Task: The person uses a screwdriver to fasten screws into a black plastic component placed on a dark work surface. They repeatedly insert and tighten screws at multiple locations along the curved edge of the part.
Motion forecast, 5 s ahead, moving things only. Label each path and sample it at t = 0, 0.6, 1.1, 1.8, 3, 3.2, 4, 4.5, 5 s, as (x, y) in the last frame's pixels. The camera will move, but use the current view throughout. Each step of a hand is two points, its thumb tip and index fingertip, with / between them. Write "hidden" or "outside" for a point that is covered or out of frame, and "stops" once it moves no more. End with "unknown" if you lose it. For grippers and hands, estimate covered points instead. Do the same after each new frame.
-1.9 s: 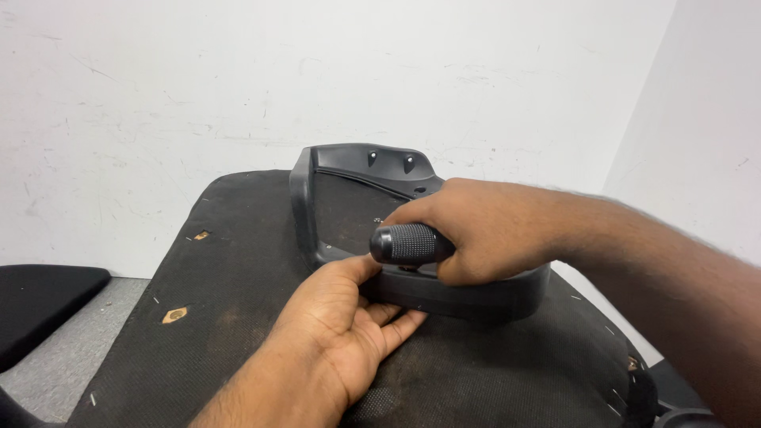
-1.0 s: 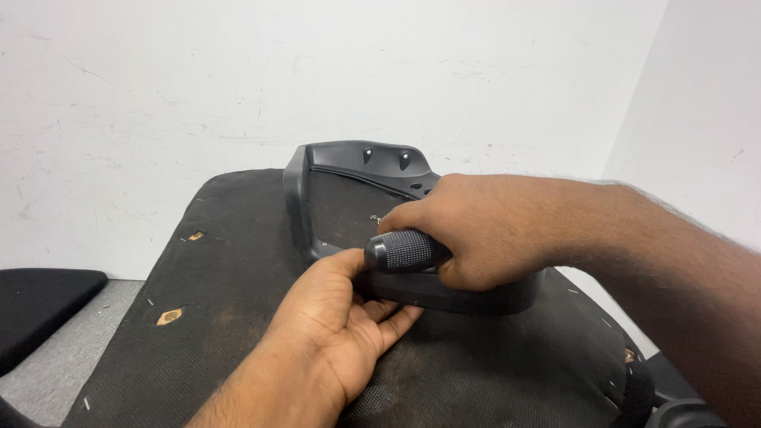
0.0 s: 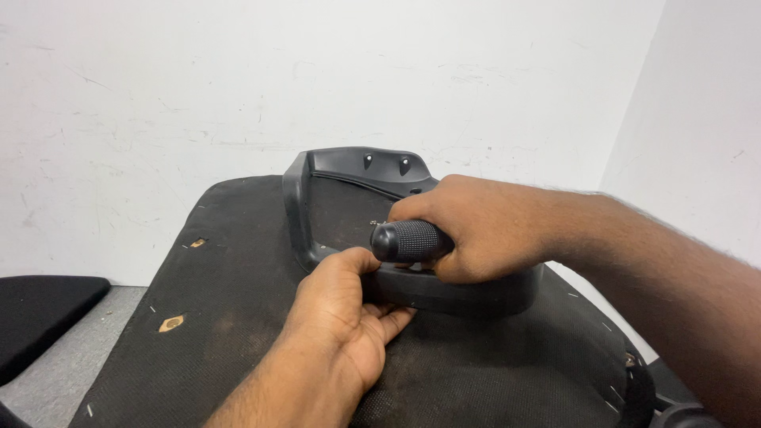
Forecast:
black-handled screwdriver: (416, 240) (421, 249) (436, 249) (451, 291) (451, 289) (449, 229) (428, 131) (413, 143) (387, 148)
black plastic armrest frame: (424, 291) (428, 298) (436, 298) (407, 306) (408, 307) (434, 304) stops
left hand: (367, 260)/(384, 275) (386, 252)/(386, 270) (374, 277)/(373, 287) (394, 303)/(399, 291) (346, 301)/(356, 326) (386, 301)/(373, 299) (357, 265)/(383, 299) stops
right hand: (433, 277)/(405, 257) (445, 284)/(413, 263) (449, 285)/(413, 266) (480, 316)/(447, 311) (471, 317)/(451, 309) (428, 277)/(431, 248) (408, 97)/outside (389, 113)/(427, 1) (372, 121)/(370, 3)

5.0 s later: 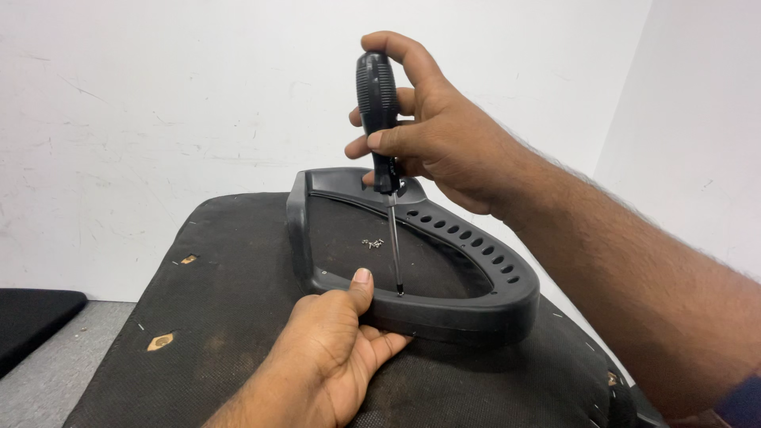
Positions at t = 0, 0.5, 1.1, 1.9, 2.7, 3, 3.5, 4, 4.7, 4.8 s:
black-handled screwdriver: (384, 166) (370, 173) (378, 172) (394, 168) (405, 170) (418, 173) (402, 169) (404, 171) (406, 177) (409, 178)
small metal screw: (400, 294) (401, 294) (404, 297) (398, 299) (409, 301) stops
left hand: (349, 274)/(370, 312) (355, 274)/(377, 306) (358, 276)/(378, 309) (348, 282)/(368, 312) (360, 287)/(386, 317) (362, 289)/(391, 321) (384, 278)/(398, 318) (371, 283)/(396, 325) stops
right hand: (371, 140)/(373, 31) (350, 159)/(342, 33) (357, 159)/(348, 39) (378, 175)/(390, 38) (387, 167)/(393, 17) (405, 175)/(425, 55) (393, 173)/(408, 50) (392, 176)/(415, 57) (388, 164)/(403, 35) (399, 174)/(419, 59)

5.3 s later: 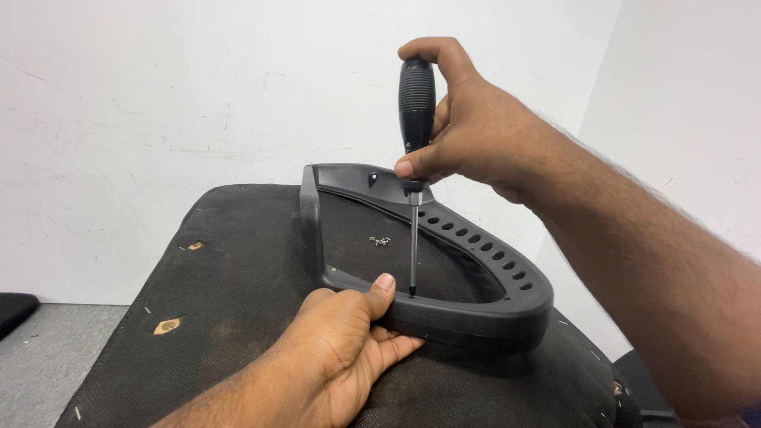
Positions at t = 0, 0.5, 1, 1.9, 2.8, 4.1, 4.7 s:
right hand: (409, 165)/(421, 53) (399, 170)/(423, 58) (411, 171)/(436, 63) (404, 169)/(436, 57) (401, 172)/(435, 41) (409, 162)/(429, 44) (414, 145)/(432, 41)

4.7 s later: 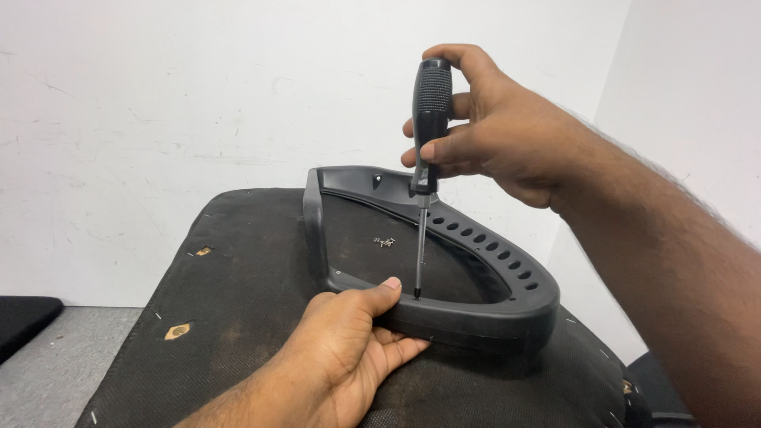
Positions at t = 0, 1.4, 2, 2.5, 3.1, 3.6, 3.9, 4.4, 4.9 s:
right hand: (415, 145)/(432, 40) (412, 172)/(435, 58) (409, 173)/(449, 68) (411, 175)/(445, 64) (409, 164)/(437, 45) (417, 160)/(444, 51) (416, 170)/(457, 69) (413, 164)/(444, 45) (415, 166)/(444, 47)

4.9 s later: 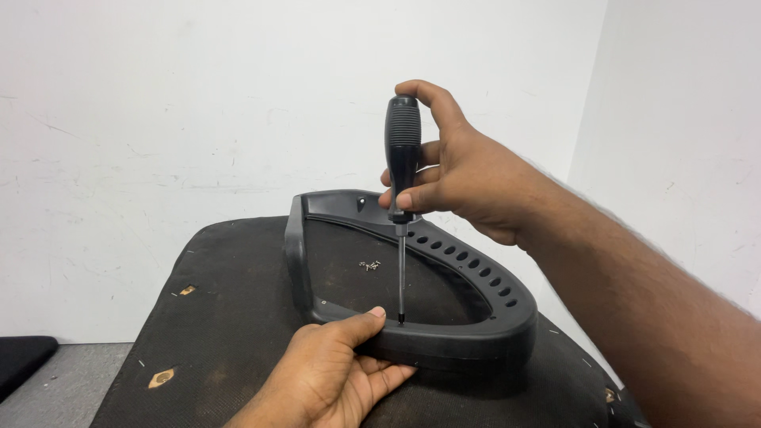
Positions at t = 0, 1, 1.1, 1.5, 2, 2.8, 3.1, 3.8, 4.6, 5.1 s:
black-handled screwdriver: (401, 207) (445, 158) (446, 194) (464, 261) (412, 274) (402, 212) (386, 227) (380, 212) (323, 264) (328, 268)
black plastic armrest frame: (422, 344) (401, 347) (375, 344) (346, 337) (353, 341) (387, 333) (391, 331) stops
small metal screw: (401, 323) (378, 323) hidden hidden hidden hidden hidden hidden hidden hidden
left hand: (369, 303)/(389, 334) (341, 316)/(351, 335) (328, 309)/(330, 328) (289, 275)/(297, 299) (288, 271)/(281, 305) (324, 289)/(329, 313) (327, 284)/(334, 313) (307, 278)/(338, 315) (299, 278)/(339, 307) (300, 280)/(337, 311)
right hand: (391, 194)/(412, 79) (441, 194)/(437, 163) (441, 226)/(439, 210) (453, 284)/(430, 276) (391, 307)/(402, 288) (401, 237)/(391, 239) (390, 258)/(387, 255) (379, 257)/(387, 253) (341, 308)/(348, 306) (338, 310)/(345, 306)

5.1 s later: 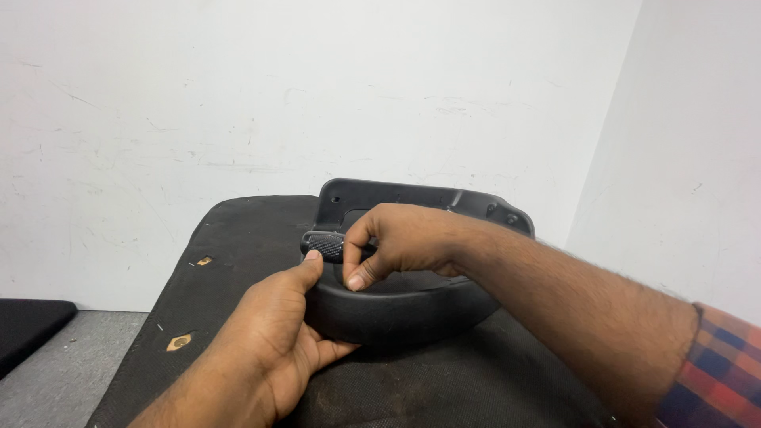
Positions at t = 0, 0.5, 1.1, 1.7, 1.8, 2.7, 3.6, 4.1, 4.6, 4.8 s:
black-handled screwdriver: (335, 247) (356, 251) (354, 255) (355, 258) (355, 258) (351, 259) (348, 254) (346, 256) (353, 256) (351, 248)
black plastic armrest frame: (398, 315) (390, 314) (393, 316) (389, 316) (390, 315) (393, 314) (392, 315) (391, 315) (398, 316) (381, 317)
left hand: (307, 257)/(343, 290) (300, 257)/(337, 285) (336, 277)/(341, 277) (340, 268)/(342, 288) (340, 275)/(341, 290) (347, 279)/(344, 294) (342, 282)/(332, 299) (348, 281)/(343, 297) (356, 281)/(346, 293) (357, 281)/(345, 289)
right hand: (344, 289)/(351, 286) (367, 285)/(346, 285) (371, 287)/(348, 296) (370, 286)/(340, 291) (369, 284)/(343, 287) (375, 277)/(355, 281) (366, 286)/(355, 297) (367, 286)/(355, 295) (372, 286)/(361, 296) (377, 280)/(361, 292)

